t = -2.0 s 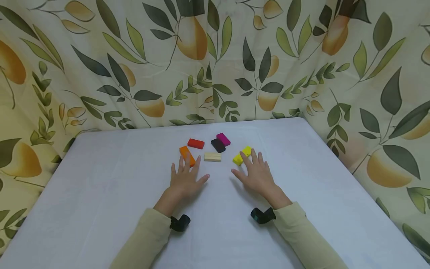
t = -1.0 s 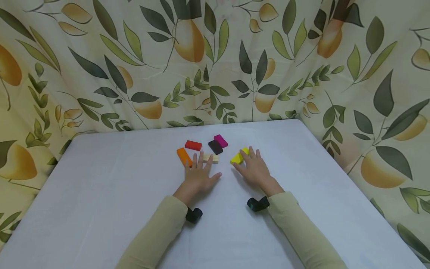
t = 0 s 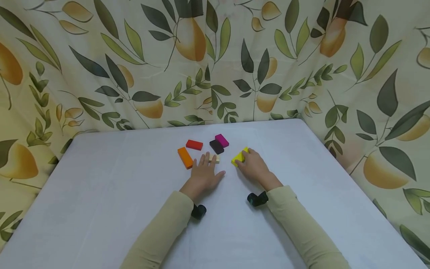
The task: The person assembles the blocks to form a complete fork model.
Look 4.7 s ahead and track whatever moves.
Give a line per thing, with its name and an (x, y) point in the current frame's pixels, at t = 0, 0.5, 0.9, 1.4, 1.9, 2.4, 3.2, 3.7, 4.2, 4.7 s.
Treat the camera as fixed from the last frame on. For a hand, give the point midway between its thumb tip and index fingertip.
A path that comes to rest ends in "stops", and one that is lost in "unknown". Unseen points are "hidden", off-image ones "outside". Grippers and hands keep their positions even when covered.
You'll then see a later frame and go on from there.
natural wood block: hidden hidden hidden hidden (210, 174) (211, 174) (210, 177) (211, 181) (210, 184) (210, 186)
yellow block: (241, 156) (239, 159) (238, 161) (236, 164) (234, 166) (234, 167) (234, 167) (234, 168) stops
right hand: (247, 157) (246, 160) (245, 162) (242, 166) (239, 168) (241, 168) (240, 169) (240, 170) stops

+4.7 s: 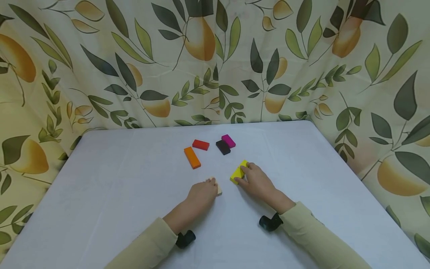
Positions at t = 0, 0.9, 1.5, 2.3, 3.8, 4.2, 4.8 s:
natural wood block: (216, 187) (216, 189) (217, 192) (216, 194) (216, 198) stops
yellow block: (239, 172) (234, 170) (230, 170) (225, 170) (216, 173) stops
left hand: (221, 192) (222, 194) (225, 196) (226, 197) (225, 202) stops
right hand: (246, 174) (240, 173) (236, 172) (230, 171) (221, 176) stops

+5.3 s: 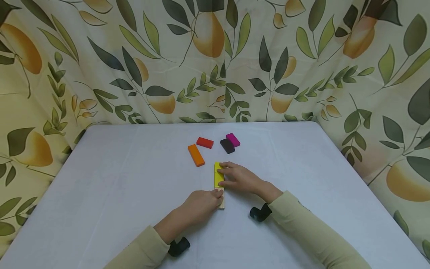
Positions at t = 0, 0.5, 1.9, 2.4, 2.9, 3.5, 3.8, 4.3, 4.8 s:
left hand: (228, 202) (228, 202) (231, 200) (230, 194) stops
right hand: (225, 178) (225, 179) (220, 169) (211, 165) (207, 167) (207, 165) (207, 164) (209, 162) (214, 158)

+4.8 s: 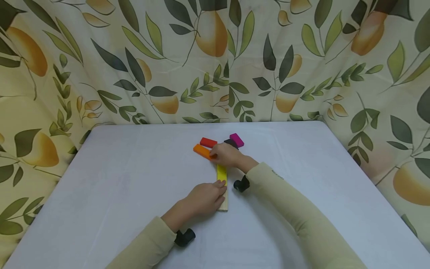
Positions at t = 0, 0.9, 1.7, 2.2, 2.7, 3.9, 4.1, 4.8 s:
orange block: (205, 152) (210, 153) (215, 155) (217, 156) (219, 158) stops
right hand: (218, 158) (224, 157) (228, 158) (231, 159) (233, 160) stops

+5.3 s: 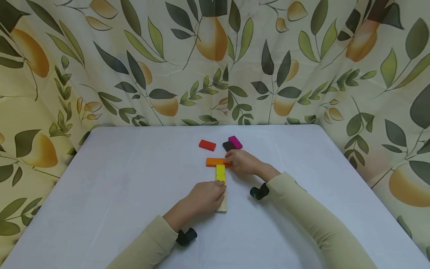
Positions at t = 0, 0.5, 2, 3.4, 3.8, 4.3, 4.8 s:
left hand: (233, 192) (231, 174) unknown
right hand: (234, 165) (234, 153) (247, 149) (246, 152) (243, 153) stops

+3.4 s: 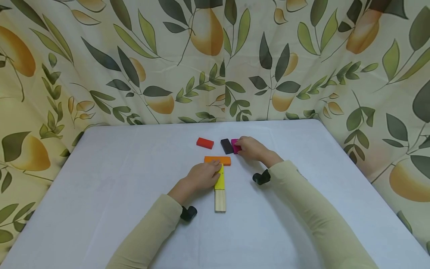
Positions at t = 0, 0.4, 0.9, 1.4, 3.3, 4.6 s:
magenta block: (236, 146) (235, 146) (233, 147) (231, 148) (227, 149) (227, 149)
black block: (227, 146) (226, 146) (224, 146) (222, 146) stops
right hand: (244, 150) (241, 150) (239, 151) (240, 151) (236, 154) (236, 155)

